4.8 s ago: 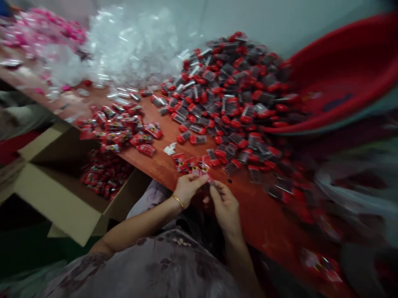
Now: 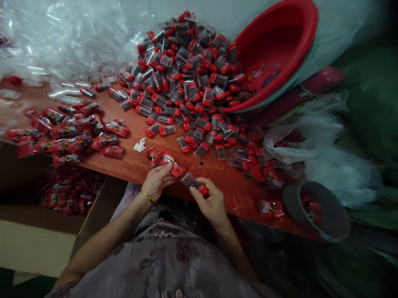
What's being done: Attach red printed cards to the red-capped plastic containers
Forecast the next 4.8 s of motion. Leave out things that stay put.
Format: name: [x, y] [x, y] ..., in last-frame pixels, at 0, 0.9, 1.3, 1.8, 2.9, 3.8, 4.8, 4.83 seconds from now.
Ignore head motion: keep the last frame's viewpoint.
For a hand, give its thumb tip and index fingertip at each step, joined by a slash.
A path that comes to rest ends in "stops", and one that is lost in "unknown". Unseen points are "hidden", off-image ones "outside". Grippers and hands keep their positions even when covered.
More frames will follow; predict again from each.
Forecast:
red-capped plastic container: [195, 184] [190, 184] [190, 184] [191, 174] [191, 187] [191, 183] [180, 175] [180, 175]
left hand: [174, 162]/[174, 169] [178, 166]/[175, 170] [183, 173]/[178, 172] [183, 183]/[179, 180] [172, 168]/[170, 170] [178, 169]/[177, 169] [181, 174]/[182, 182] [182, 174]/[182, 182]
right hand: [192, 188]/[193, 184] [187, 187]/[187, 185] [187, 187]/[187, 186] [189, 177]/[190, 174] [190, 186]/[189, 186] [188, 180]/[186, 181] [180, 181]/[180, 185] [180, 180]/[181, 185]

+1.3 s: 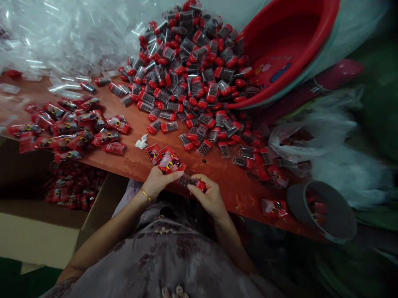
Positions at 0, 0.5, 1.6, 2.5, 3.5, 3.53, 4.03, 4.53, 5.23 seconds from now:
red printed card sleeve: [171, 165] [173, 167] [174, 168] [178, 169] [176, 167] [177, 167] [169, 164] hidden hidden
red-capped plastic container: [192, 182] [194, 172] [194, 185] [194, 181] [182, 173] [182, 173] [173, 171] hidden hidden
left hand: [185, 172]/[180, 170] [185, 181]/[181, 178] [174, 166]/[172, 168] [180, 167]/[179, 167] [184, 172]/[184, 180] [184, 172]/[184, 180] [174, 173]/[177, 176] unknown
right hand: [189, 185]/[189, 185] [191, 175]/[192, 172] [192, 184]/[191, 184] [190, 179]/[188, 179] [182, 179]/[182, 183] [182, 178]/[182, 183] [175, 179]/[176, 170] [176, 179]/[173, 173] [179, 176]/[176, 173]

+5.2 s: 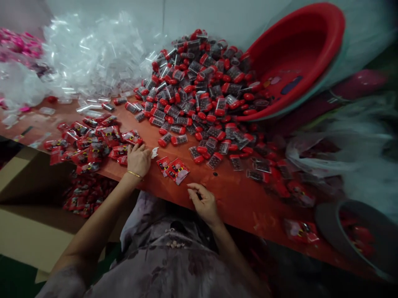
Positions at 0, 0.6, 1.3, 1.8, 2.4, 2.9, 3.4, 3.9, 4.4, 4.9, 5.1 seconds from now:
red printed card sleeve: [178, 171] [180, 172] [181, 169] [186, 167] [190, 177] [195, 180] [192, 174] [185, 174] [180, 175] [170, 168] hidden
red-capped plastic container: [215, 161] [215, 161] [215, 161] [215, 161] [215, 194] [212, 194] [204, 186] [198, 183] [188, 184] [175, 170] hidden
left hand: [155, 153]/[155, 153] [179, 169]/[180, 165] [187, 167]/[186, 169] [189, 164]/[186, 168] [196, 174]/[192, 177] [203, 183]/[198, 182] [202, 181]/[197, 182] [195, 177]/[195, 182] [190, 177]/[191, 177] [167, 162]/[169, 165] [124, 135]/[135, 138]
right hand: [190, 190]/[187, 187] [192, 185]/[189, 181] [190, 170]/[184, 170] [208, 160]/[219, 154] [215, 198]/[209, 191] [206, 195]/[202, 192] [201, 189]/[201, 187] [195, 186]/[194, 184] [192, 191]/[190, 185] [169, 169]/[173, 167] [197, 163]/[195, 154]

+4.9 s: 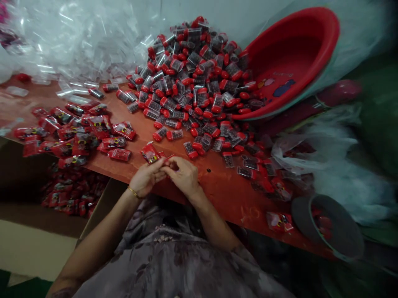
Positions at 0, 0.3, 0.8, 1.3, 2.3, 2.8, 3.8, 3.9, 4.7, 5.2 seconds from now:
red printed card sleeve: hidden [173, 169] [175, 165] [181, 168] [181, 168] [187, 175] [180, 167] [180, 164] hidden hidden
red-capped plastic container: [190, 150] [191, 151] [205, 169] [209, 170] [208, 183] [207, 199] [192, 176] [190, 175] hidden hidden
red-capped plastic container: hidden hidden [212, 150] [212, 150] [212, 150] [212, 150] [212, 150] [212, 150] [211, 154] [209, 171]
left hand: [163, 158]/[165, 161] [116, 126]/[127, 130] [179, 167]/[180, 165] [188, 171]/[183, 166] [185, 163]/[182, 168] [192, 171]/[183, 176] [191, 167]/[185, 167] [191, 167]/[185, 167] [131, 129]/[139, 134] [178, 167]/[180, 163]
right hand: [165, 165]/[168, 162] [192, 159]/[190, 150] [203, 177]/[203, 167] [191, 168]/[184, 172] [208, 188]/[204, 176] [202, 203]/[202, 188] [197, 180]/[195, 179] [197, 179]/[196, 181] [207, 159]/[211, 150] [202, 173]/[204, 165]

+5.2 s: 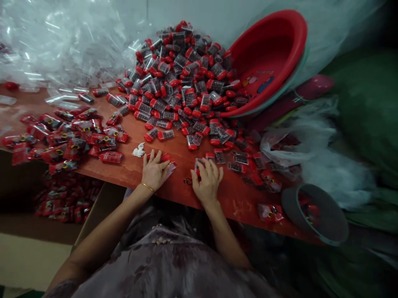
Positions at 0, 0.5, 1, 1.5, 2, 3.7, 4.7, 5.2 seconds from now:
red printed card sleeve: [167, 166] [176, 165] [169, 166] [176, 169] [173, 168] [166, 163] hidden hidden
red-capped plastic container: [199, 168] [199, 166] [194, 169] [196, 186] [190, 183] [171, 168] hidden hidden
red-capped plastic container: [210, 157] [210, 157] [210, 157] [210, 157] [210, 157] [210, 157] [200, 165] [200, 164]
left hand: [170, 166]/[172, 162] [179, 166]/[175, 164] [171, 157]/[167, 164] [179, 165]/[175, 173] [186, 173]/[182, 172] [175, 167]/[176, 174] [173, 165]/[174, 165] [169, 163]/[172, 161]
right hand: [193, 170]/[195, 163] [182, 166]/[178, 171] [197, 170]/[193, 161] [197, 193]/[195, 179] [188, 189]/[190, 177] [174, 166]/[178, 175] [189, 172]/[188, 166] [184, 171]/[182, 167]

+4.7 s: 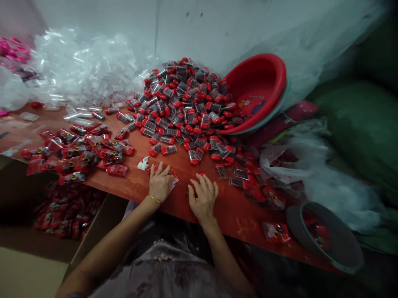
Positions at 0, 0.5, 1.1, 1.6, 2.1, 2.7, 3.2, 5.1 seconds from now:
red printed card sleeve: [170, 176] [171, 178] [177, 175] [178, 176] [185, 186] [182, 179] [175, 176] hidden
red-capped plastic container: [202, 180] [202, 179] [207, 180] [205, 182] [203, 203] [194, 193] [186, 187] hidden
left hand: [175, 178]/[176, 179] [172, 177]/[174, 174] [184, 178]/[182, 179] [181, 173]/[178, 180] [186, 182]/[184, 185] [190, 186]/[188, 186] [187, 180]/[186, 184] [183, 175]/[181, 171]
right hand: [191, 186]/[190, 180] [187, 185]/[185, 181] [185, 177]/[182, 184] [206, 186]/[207, 180] [199, 205]/[195, 204] [191, 196]/[188, 195] [183, 190]/[181, 190] [188, 174]/[183, 182]

